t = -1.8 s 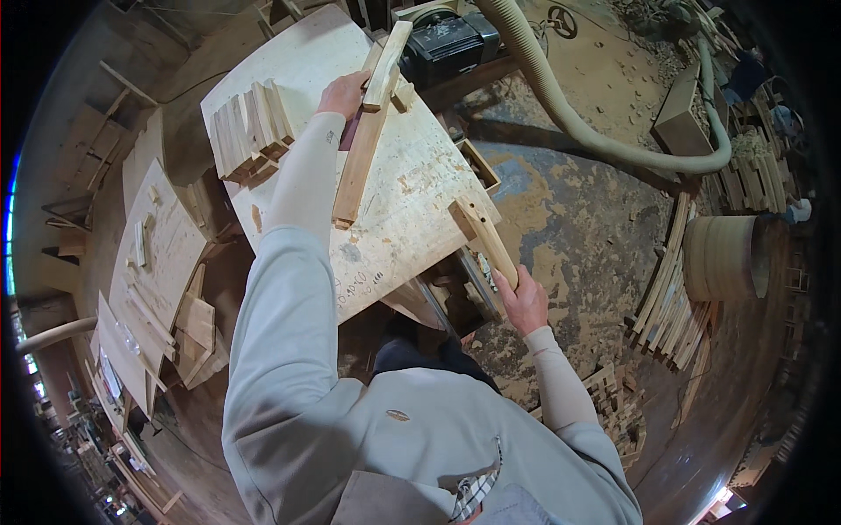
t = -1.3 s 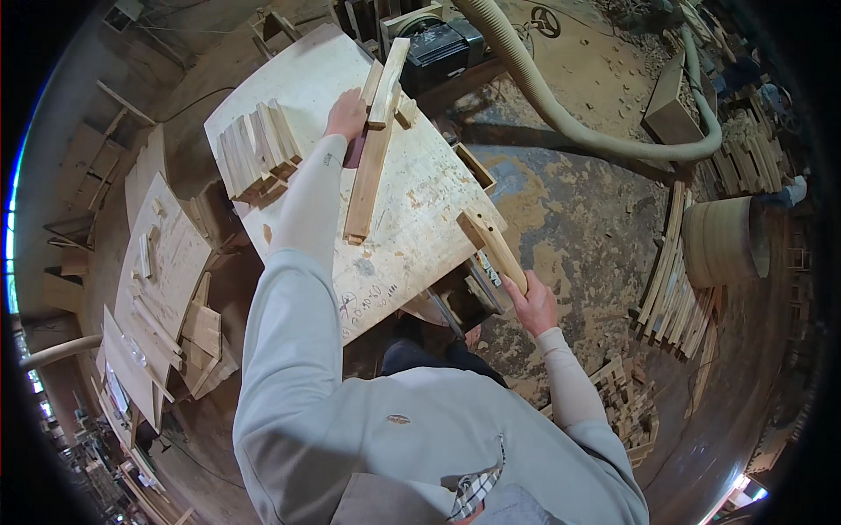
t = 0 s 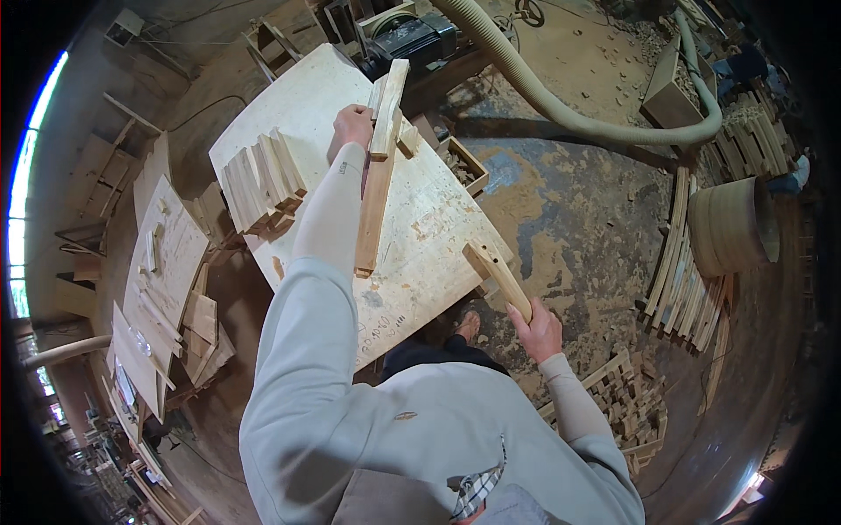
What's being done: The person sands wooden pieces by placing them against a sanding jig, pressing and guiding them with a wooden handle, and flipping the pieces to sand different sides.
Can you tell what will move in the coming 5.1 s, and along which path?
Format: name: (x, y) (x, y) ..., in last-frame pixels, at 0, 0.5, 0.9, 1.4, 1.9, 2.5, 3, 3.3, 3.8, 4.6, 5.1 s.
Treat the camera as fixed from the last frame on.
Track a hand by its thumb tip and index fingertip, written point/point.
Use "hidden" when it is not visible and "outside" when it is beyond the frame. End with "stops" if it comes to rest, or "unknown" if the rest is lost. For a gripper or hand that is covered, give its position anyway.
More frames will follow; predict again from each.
plywood sliding table with wooden handle and fence: (364, 210) (358, 213) (368, 214) (357, 217) (355, 215) (360, 204) (364, 205) (360, 209) (356, 211) (390, 222) (390, 222)
short wooden slat: (376, 98) (370, 90) (376, 85) (374, 88) (377, 103) (381, 92) (385, 86) (378, 80) (382, 85) (500, 213) (601, 293)
left hand: (370, 110)/(367, 112) (372, 100)/(367, 102) (373, 94)/(369, 97) (378, 99)/(374, 96) (368, 109)/(364, 108) (376, 100)/(373, 104) (379, 94)/(375, 98) (378, 87)/(373, 91) (381, 88)/(379, 89) (482, 219)/(486, 203) (568, 286)/(574, 271)
right hand: (510, 308)/(527, 312) (509, 305)/(522, 309) (508, 299)/(522, 301) (512, 301)/(525, 304) (513, 306)/(530, 313) (511, 312)/(526, 315) (510, 307)/(524, 313) (510, 302)/(523, 303) (513, 300)/(526, 304) (526, 295)/(541, 271) (598, 302)/(600, 293)

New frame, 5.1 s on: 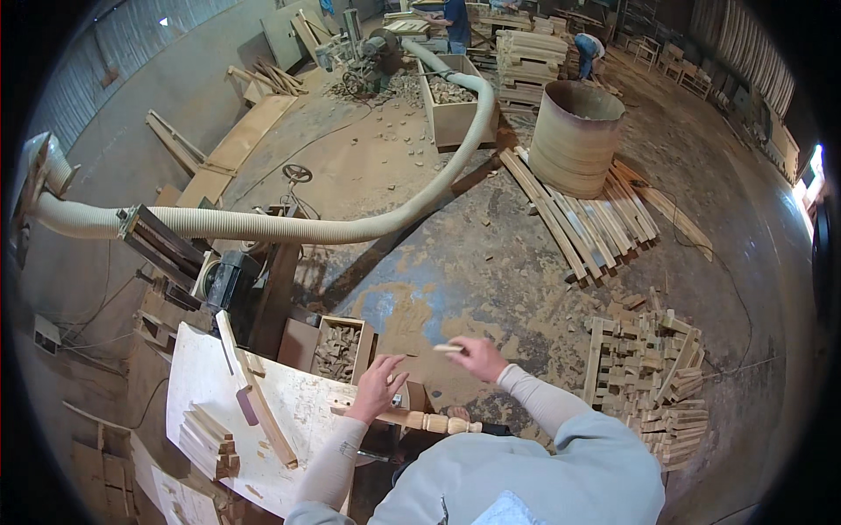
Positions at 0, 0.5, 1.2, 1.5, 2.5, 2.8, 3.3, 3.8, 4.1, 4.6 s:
plywood sliding table with wooden handle and fence: (260, 420) (260, 420) (260, 420) (260, 420) (255, 440) (250, 437) (254, 439) (258, 438) (263, 433) (266, 429)
short wooden slat: hidden hidden hidden hidden (214, 408) (215, 406) (235, 355) (239, 352) (238, 352) (232, 351)
left hand: (405, 376)/(401, 361) (384, 373)/(376, 367) (383, 377)/(376, 370) (371, 368)/(363, 362) (243, 405)/(226, 400) (235, 410)/(220, 400) (245, 368)/(233, 354) (248, 367)/(243, 366) (245, 368)/(240, 368) (241, 368)/(236, 367)
right hand: (450, 357)/(452, 347) (512, 407)/(514, 401) (412, 330)/(413, 313) (413, 415)/(407, 398) (413, 411)/(417, 394) (412, 413)/(416, 395) (413, 413)/(418, 394) (403, 416)/(407, 396) stops

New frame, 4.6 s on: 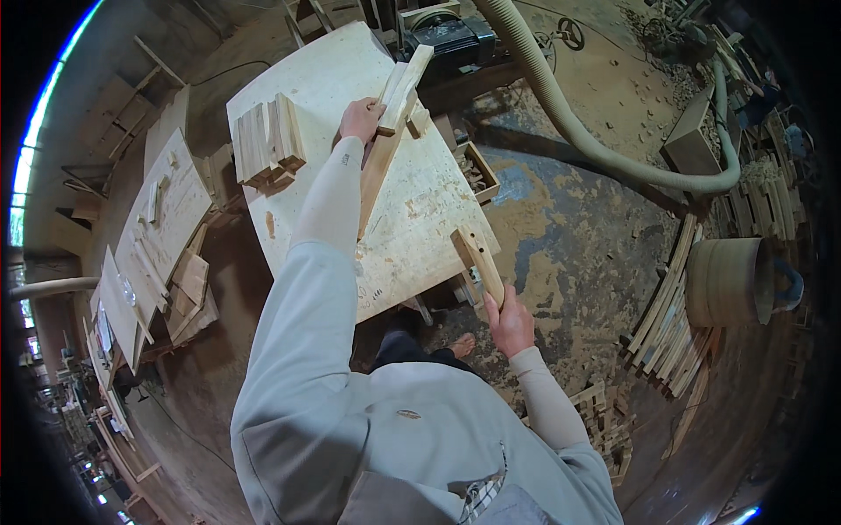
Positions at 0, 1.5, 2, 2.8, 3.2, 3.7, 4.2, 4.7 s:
plywood sliding table with wooden handle and fence: (364, 181) (337, 183) (350, 179) (359, 179) (358, 185) (357, 183) (350, 182) (354, 174)
short wooden slat: (392, 85) (383, 87) (393, 103) (395, 85) (392, 80) (392, 85) (381, 90) (393, 94)
left hand: (384, 106)/(376, 101) (379, 108)/(375, 96) (382, 120)/(376, 122) (388, 97)/(383, 99) (390, 90)/(384, 92) (390, 94)/(383, 93) (376, 107)/(373, 95) (386, 105)/(383, 106)

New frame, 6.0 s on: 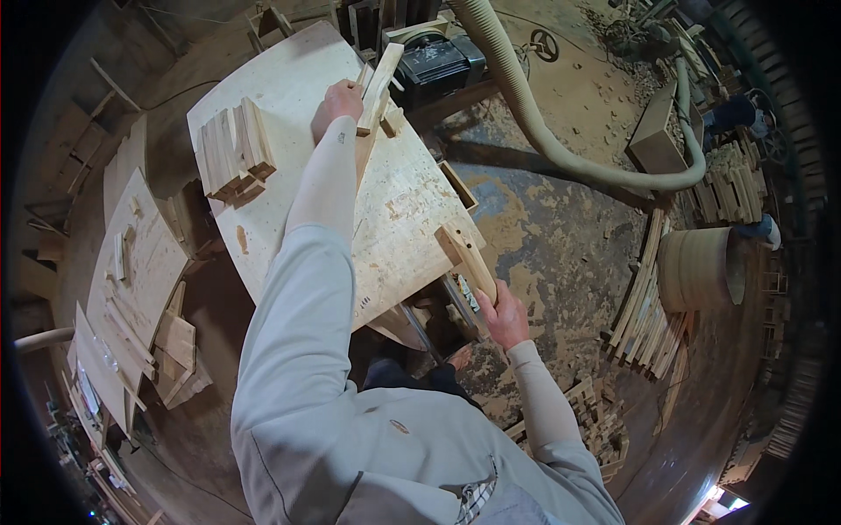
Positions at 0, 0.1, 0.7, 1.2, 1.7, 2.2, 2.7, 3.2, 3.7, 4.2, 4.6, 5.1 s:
short wooden slat: (363, 79) (369, 81) (368, 90) (368, 91) (370, 81) (372, 75) (378, 78) (377, 105) (396, 156) (411, 110) (400, 117) hidden
left hand: (362, 84)/(356, 85) (366, 87)/(359, 87) (359, 101)/(354, 93) (364, 98)/(358, 103) (366, 89)/(360, 93) (368, 77)/(364, 81) (377, 82)/(373, 84) (371, 106)/(370, 104) (391, 149)/(396, 155) (379, 171)/(371, 144) (379, 171)/(368, 142) (389, 151)/(377, 120)
right hand: (478, 292)/(492, 290) (481, 293)/(494, 291) (484, 296)/(496, 295) (481, 302)/(495, 299) (478, 305)/(491, 301) (478, 294)/(489, 291) (485, 296)/(497, 291) (488, 265)/(507, 238) (410, 160)/(411, 140) (409, 103)/(417, 103) (394, 118)/(408, 112) (470, 210)/(489, 197)

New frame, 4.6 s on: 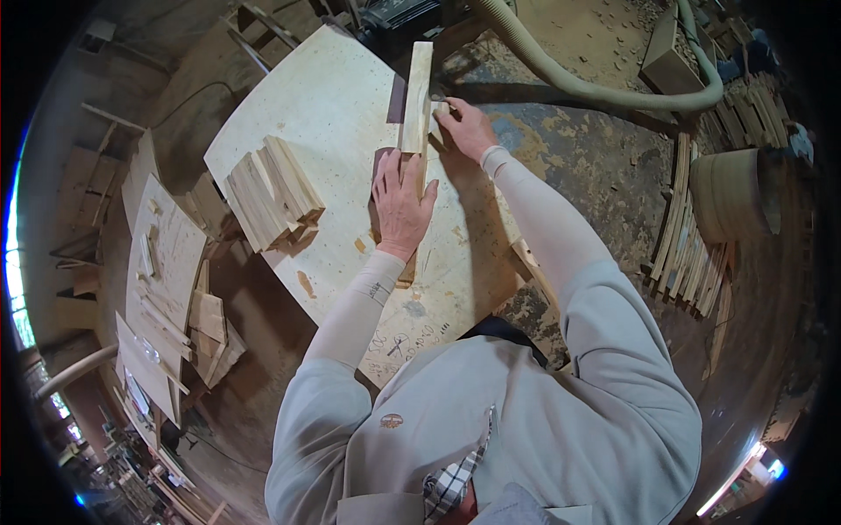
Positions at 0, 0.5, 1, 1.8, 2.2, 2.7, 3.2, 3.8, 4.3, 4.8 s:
plywood sliding table with wooden handle and fence: (369, 213) (369, 213) (399, 184) (369, 158) (339, 151) (317, 119) (323, 130) (344, 174) (363, 193) (373, 200)
short wooden slat: hidden hidden hidden hidden hidden hidden hidden hidden (259, 146) (347, 95)
left hand: (436, 184)/(418, 154) (437, 152)/(416, 119) (430, 140)/(413, 111) (421, 112)/(402, 84) (395, 88)/(373, 62) (369, 55)/(347, 37) (382, 68)/(360, 48) (423, 88)/(399, 63) (301, 162)/(273, 151) (350, 128)/(347, 102)
right hand: (436, 112)/(447, 98) (537, 220)/(550, 195) (541, 307)/(543, 291) (531, 282)/(537, 270) (510, 251)/(517, 239) (477, 195)/(489, 192) (494, 215)/(507, 218) (534, 269)/(540, 263) (547, 286)/(554, 283) (550, 293)/(557, 289)

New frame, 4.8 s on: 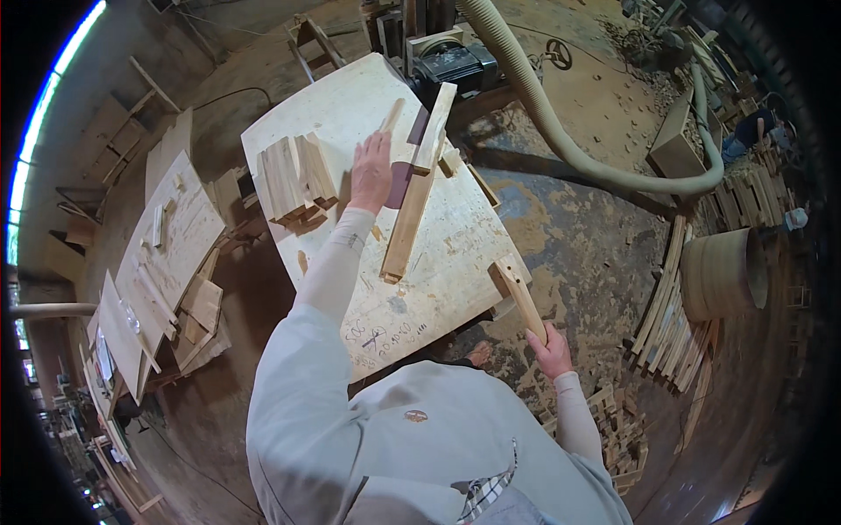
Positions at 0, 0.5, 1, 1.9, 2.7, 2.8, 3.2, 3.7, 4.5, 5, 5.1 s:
plywood sliding table with wooden handle and fence: (388, 220) (389, 221) (391, 217) (386, 209) (386, 209) (383, 211) (383, 212) (381, 213) (384, 209) stops
short wooden slat: (388, 126) (417, 137) (415, 129) (407, 113) (407, 116) (406, 117) (401, 124) (405, 122) (411, 109) stops
left hand: (383, 154)/(386, 132) (408, 155)/(398, 147) (410, 147)/(401, 140) (404, 127)/(393, 119) (405, 130)/(396, 123) (404, 132)/(396, 124) (394, 138)/(390, 127) (397, 134)/(394, 133) (408, 122)/(400, 118) stops
right hand: (530, 332)/(537, 332) (530, 335)/(537, 335) (525, 335)/(532, 334) (512, 326)/(520, 319) (517, 322)/(524, 319) (517, 323)/(524, 319) (517, 327)/(524, 323) (516, 331)/(524, 325) (515, 325)/(522, 321) stops

